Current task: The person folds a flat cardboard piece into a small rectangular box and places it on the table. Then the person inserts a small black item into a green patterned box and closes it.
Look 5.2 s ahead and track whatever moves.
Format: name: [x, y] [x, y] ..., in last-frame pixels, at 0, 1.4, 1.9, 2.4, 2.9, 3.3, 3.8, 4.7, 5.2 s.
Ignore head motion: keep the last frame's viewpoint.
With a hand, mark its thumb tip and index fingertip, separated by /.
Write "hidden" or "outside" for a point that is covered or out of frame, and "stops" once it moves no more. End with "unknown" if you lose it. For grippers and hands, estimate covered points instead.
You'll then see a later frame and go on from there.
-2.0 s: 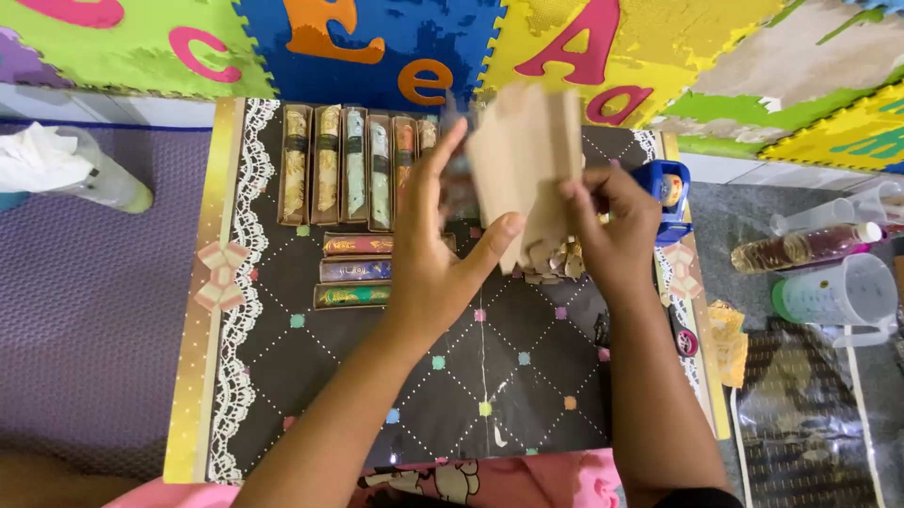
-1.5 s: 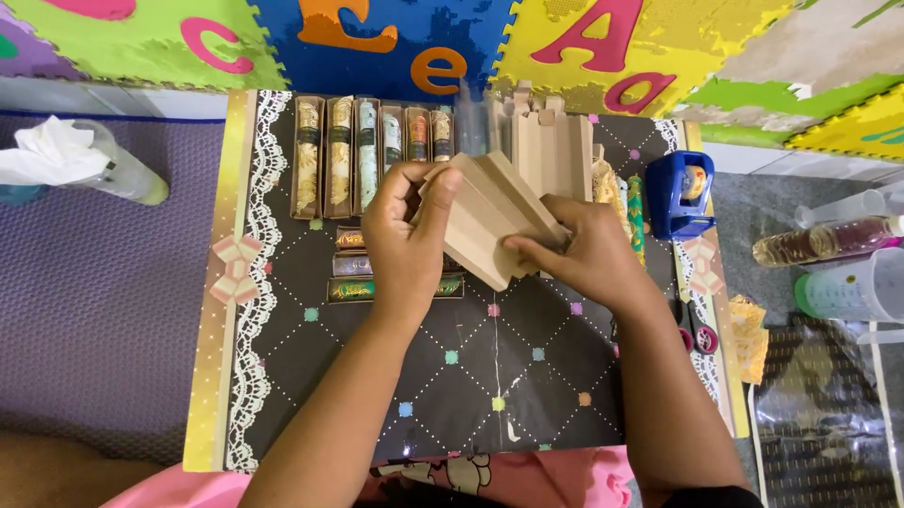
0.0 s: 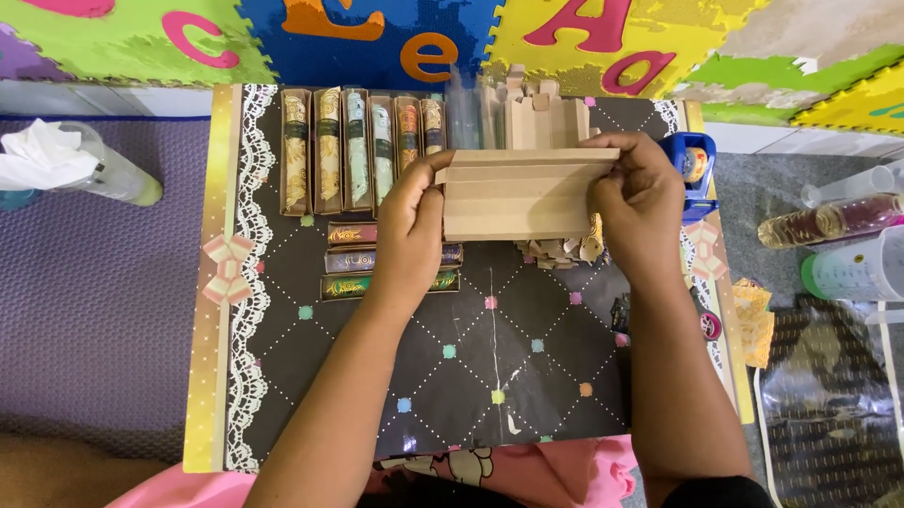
brown cardboard box blank: [523, 193] [507, 180] [497, 152] [532, 190] [539, 216] [541, 232] [560, 221] [565, 220] [548, 218]
left hand: [431, 191]/[459, 154] [396, 155]/[411, 147] [482, 202]/[485, 207] [498, 197]/[489, 139] [499, 205]/[510, 189] [512, 217]/[518, 203] [491, 234]/[516, 204] [501, 230]/[516, 217] [480, 222]/[505, 200]
right hand: [612, 185]/[590, 149] [565, 181]/[572, 156] [528, 213]/[554, 166] [529, 205]/[542, 165] [532, 210]/[547, 169] [534, 202]/[548, 201] [584, 157]/[591, 161] [602, 164]/[612, 164] [597, 172]/[607, 160]

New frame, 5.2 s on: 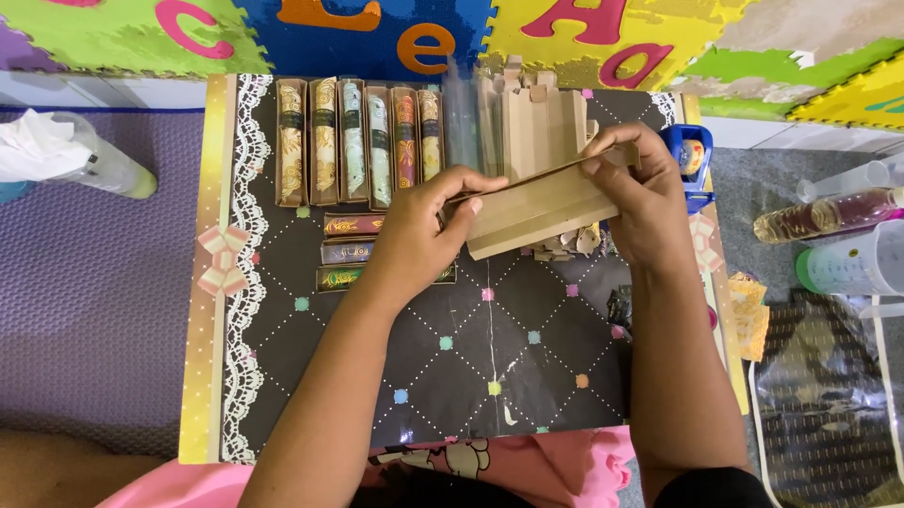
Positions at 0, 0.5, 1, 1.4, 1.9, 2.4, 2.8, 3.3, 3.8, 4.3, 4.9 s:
brown cardboard box blank: [542, 206] [542, 202] [548, 209] [552, 212] [540, 177] [514, 155] [487, 168] [467, 188] [467, 203] [451, 207] [462, 183]
left hand: [475, 209]/[500, 187] [490, 215]/[499, 177] [504, 223]/[511, 215] [507, 224]/[500, 242] [512, 225]/[506, 176] [483, 187]/[485, 165] [506, 199]/[471, 153] [487, 180]/[478, 157] [472, 182]/[474, 174] [411, 155]/[439, 168] [497, 192]/[486, 166]
right hand: [592, 161]/[602, 149] [573, 177]/[587, 126] [575, 160]/[580, 173] [590, 144]/[579, 166] [537, 178]/[554, 158] [504, 224]/[516, 173] [530, 194]/[536, 157] [505, 206]/[504, 190] [497, 213]/[498, 212] [494, 225]/[483, 200] [504, 205]/[510, 183]

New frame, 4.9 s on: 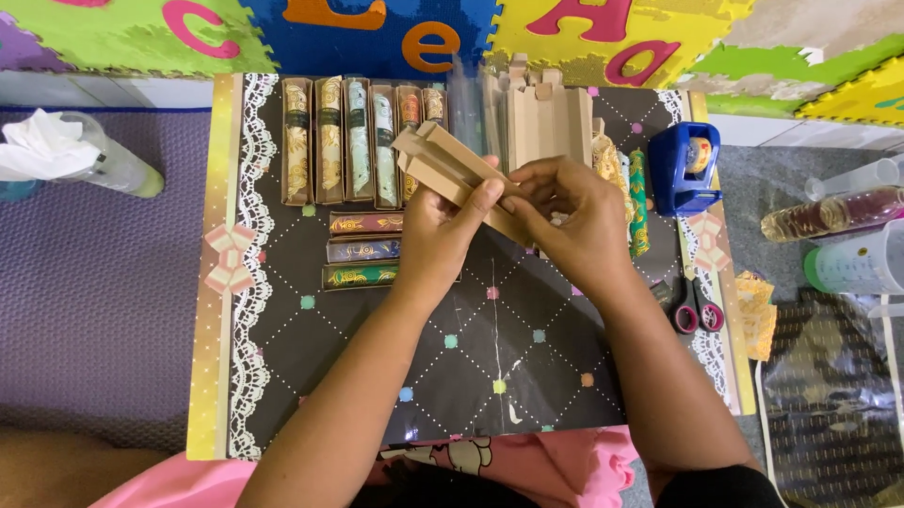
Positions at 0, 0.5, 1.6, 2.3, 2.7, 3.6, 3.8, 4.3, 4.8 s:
brown cardboard box blank: [466, 181] [460, 179] [455, 188] [458, 204] [463, 178] [493, 173] [490, 173] [490, 182] [483, 180]
left hand: [501, 190]/[490, 163] [486, 199]/[485, 158] [478, 175]/[491, 154] [446, 150]/[459, 165] [449, 152]/[465, 149] [469, 173]/[484, 171] [470, 166]/[464, 138] [457, 172]/[487, 140] [472, 175]/[487, 165]
right hand: [508, 203]/[514, 181] [504, 201]/[510, 182] [490, 209]/[492, 192] [484, 224]/[486, 214] [490, 220]/[492, 183] [526, 207]/[523, 162] [530, 210]/[526, 169] [516, 209]/[515, 167] [509, 213]/[513, 173]

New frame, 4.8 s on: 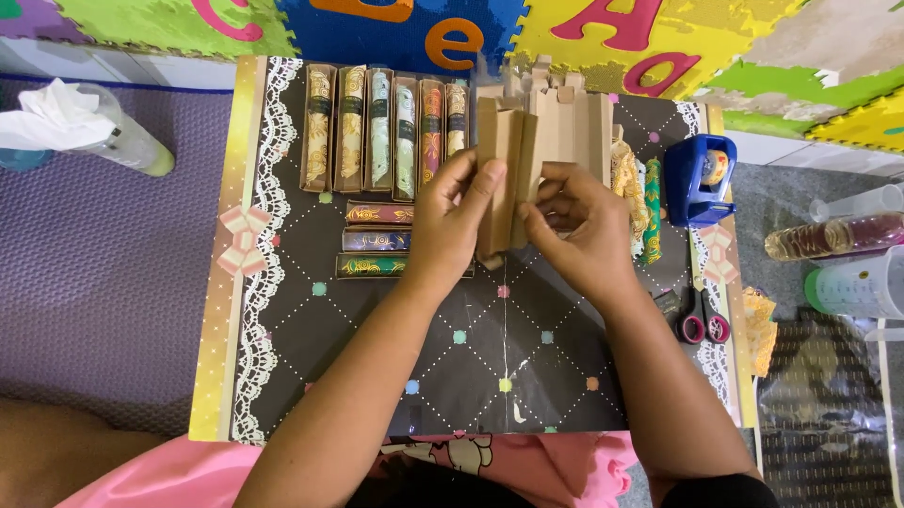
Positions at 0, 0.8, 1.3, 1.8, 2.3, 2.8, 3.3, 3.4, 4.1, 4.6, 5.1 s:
brown cardboard box blank: [506, 178] [541, 157] [532, 149] [535, 155] [535, 167] [549, 168] [541, 180] [540, 183] [526, 198] [528, 199] [540, 218]
left hand: [499, 171]/[512, 163] [517, 179]/[519, 193] [530, 190]/[498, 117] [517, 181]/[495, 147] [513, 182]/[499, 147] [527, 198]/[522, 156] [527, 192]/[513, 150] [531, 191]/[512, 141] [526, 191]/[513, 138] [527, 195]/[523, 148] [553, 220]/[547, 167]
right hand: [528, 212]/[535, 172] [546, 190]/[559, 156] [542, 195]/[563, 152] [552, 191]/[562, 156] [538, 203]/[557, 162] [524, 200]/[543, 169] [541, 188]/[538, 176] [539, 189]/[540, 175] [542, 193]/[547, 145] [531, 208]/[579, 132] [562, 183]/[594, 153]

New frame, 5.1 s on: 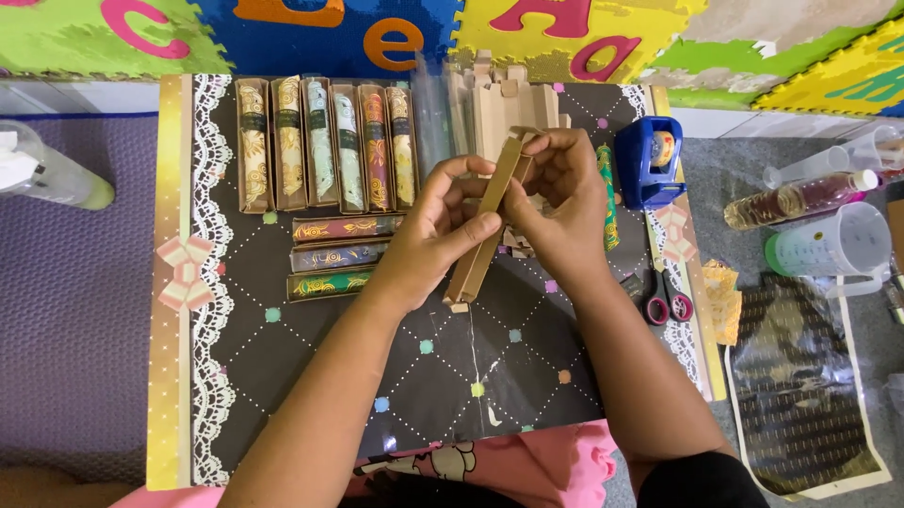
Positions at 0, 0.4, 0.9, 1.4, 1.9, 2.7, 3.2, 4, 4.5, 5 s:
brown cardboard box blank: [489, 219] [480, 215] [477, 215] [471, 220] [461, 228] [475, 242] [474, 242] [430, 179] [446, 186] [487, 192]
left hand: [500, 220]/[490, 166] [484, 213]/[485, 166] [477, 213]/[479, 166] [474, 211]/[478, 168] [468, 210]/[473, 169] [497, 227]/[495, 178] [501, 225]/[494, 180] [384, 151]/[444, 153] [450, 185]/[460, 162] [474, 214]/[482, 181]
right hand: [507, 181]/[535, 148] [531, 157]/[527, 152] [519, 157]/[515, 143] [516, 163]/[516, 156] [516, 169]/[504, 154] [518, 169]/[518, 163] [521, 172]/[520, 171] [493, 188]/[497, 163] [475, 209]/[474, 173] [506, 187]/[528, 139]

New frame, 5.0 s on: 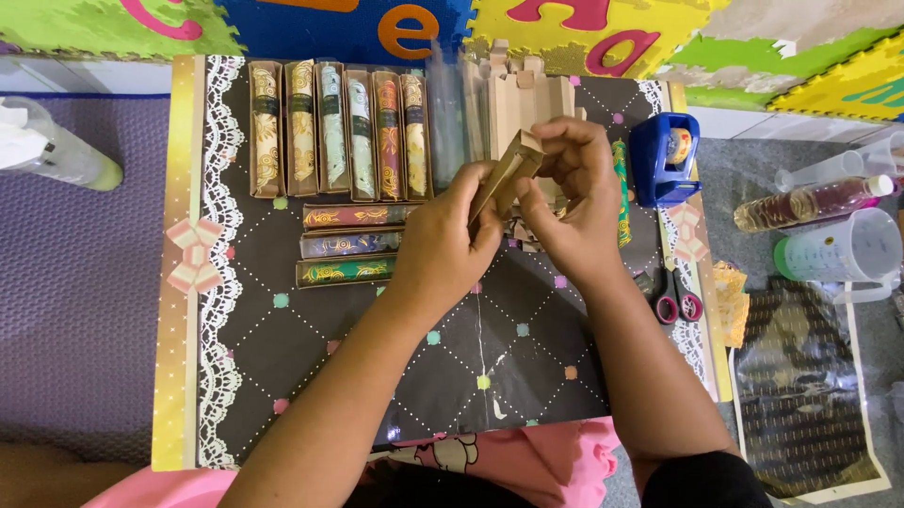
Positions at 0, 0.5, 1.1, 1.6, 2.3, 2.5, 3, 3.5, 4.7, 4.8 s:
brown cardboard box blank: [503, 183] [497, 189] [497, 193] [491, 191] [525, 181] [509, 164] [481, 140] [482, 148] [471, 143] [475, 145]
left hand: [489, 206]/[498, 172] [486, 206]/[493, 147] [490, 211]/[502, 151] [501, 191]/[515, 158] [517, 240]/[520, 143] [486, 187]/[488, 153] [426, 157]/[416, 114] [426, 159]/[422, 154] [424, 151]/[421, 126] [428, 154]/[424, 140]
right hand: [523, 179]/[548, 131] [531, 166]/[542, 156] [527, 172]/[553, 146] [513, 177]/[520, 153] [582, 143]/[574, 138] [592, 128]/[583, 119] [547, 143]/[563, 108] [543, 147]/[556, 138] [529, 150]/[543, 130] [537, 145]/[548, 129]

